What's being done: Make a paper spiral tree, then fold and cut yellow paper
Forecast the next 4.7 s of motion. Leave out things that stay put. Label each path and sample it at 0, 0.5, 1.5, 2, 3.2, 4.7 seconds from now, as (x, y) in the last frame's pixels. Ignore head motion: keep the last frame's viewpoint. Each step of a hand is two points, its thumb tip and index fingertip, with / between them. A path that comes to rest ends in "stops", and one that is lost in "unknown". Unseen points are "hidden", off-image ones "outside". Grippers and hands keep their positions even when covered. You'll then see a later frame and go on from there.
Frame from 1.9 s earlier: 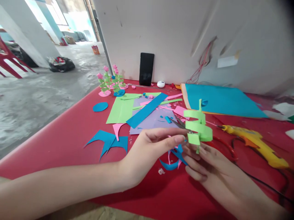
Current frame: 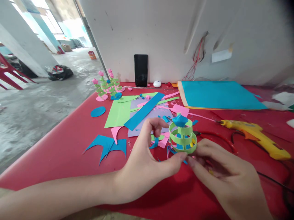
green paper spiral tree with blue top: (183, 134) (177, 126) (178, 158) (179, 165) (175, 156) (174, 148)
left hand: (183, 153)/(168, 128) (151, 120)/(151, 105) (187, 159)/(184, 131) (183, 163)/(184, 132) (182, 159)/(186, 131) (183, 155)/(189, 137)
right hand: (186, 156)/(187, 159) (186, 145)/(184, 142) (191, 150)/(187, 153) (187, 152)/(182, 158) (187, 153)/(185, 158) (195, 152)/(186, 155)

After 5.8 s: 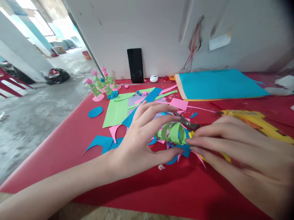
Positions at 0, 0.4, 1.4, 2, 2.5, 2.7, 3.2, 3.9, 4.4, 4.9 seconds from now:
green paper spiral tree with blue top: (173, 133) (174, 135) (174, 121) (174, 113) (168, 122) (167, 123) (179, 109) (196, 96) (189, 99) (184, 103)
left hand: (183, 148)/(184, 122) (180, 144)/(185, 126) (135, 97)/(143, 104) (163, 119)/(158, 106) (161, 115)/(160, 113) (162, 116)/(160, 113) (160, 115)/(165, 105) (161, 125)/(182, 137) (159, 130)/(157, 140) (100, 113)/(98, 104)

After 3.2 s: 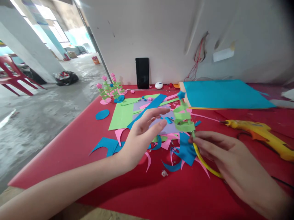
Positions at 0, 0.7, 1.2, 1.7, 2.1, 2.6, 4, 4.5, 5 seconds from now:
green paper spiral tree with blue top: (184, 117) (201, 106) (194, 108) (189, 111) (194, 108) (203, 121) (216, 108) (217, 103) (219, 97)
blue paper disc: (102, 114) (102, 114) (102, 114) (101, 114) (121, 134) (187, 199) (192, 198) (170, 134) (162, 134)
left hand: (167, 122)/(171, 113) (168, 132)/(187, 144) (165, 136)/(163, 146) (107, 116)/(106, 107) unknown
right hand: (195, 142)/(191, 135) (210, 139)/(210, 131) (202, 135)/(201, 130) (198, 138)/(197, 133) (206, 134)/(204, 128) (215, 147)/(210, 143) (233, 137)/(225, 136) unknown

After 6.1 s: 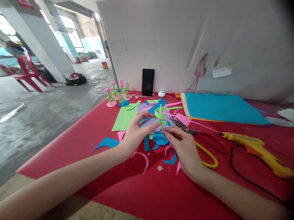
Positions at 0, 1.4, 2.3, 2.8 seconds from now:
green paper spiral tree with blue top: (161, 116) (124, 118) (122, 120) (123, 122)
blue paper disc: (161, 138) (138, 143) (132, 149) (148, 141)
left hand: (159, 123)/(156, 118) (124, 127)/(126, 128) (124, 129)/(126, 129) (124, 130)/(125, 130)
right hand: (163, 131)/(162, 130) (143, 148)/(139, 139) (134, 161)/(130, 144) (153, 147)/(152, 144)

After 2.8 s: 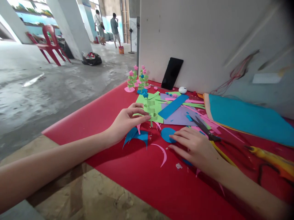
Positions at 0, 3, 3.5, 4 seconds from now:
green paper spiral tree with blue top: (150, 109) (175, 125) stops
yellow hot glue gun: (276, 162) hidden hidden (209, 139)
left hand: (151, 117)/(150, 118) (174, 132)/(171, 133) (173, 132)/(170, 133) (174, 134)/(171, 134)

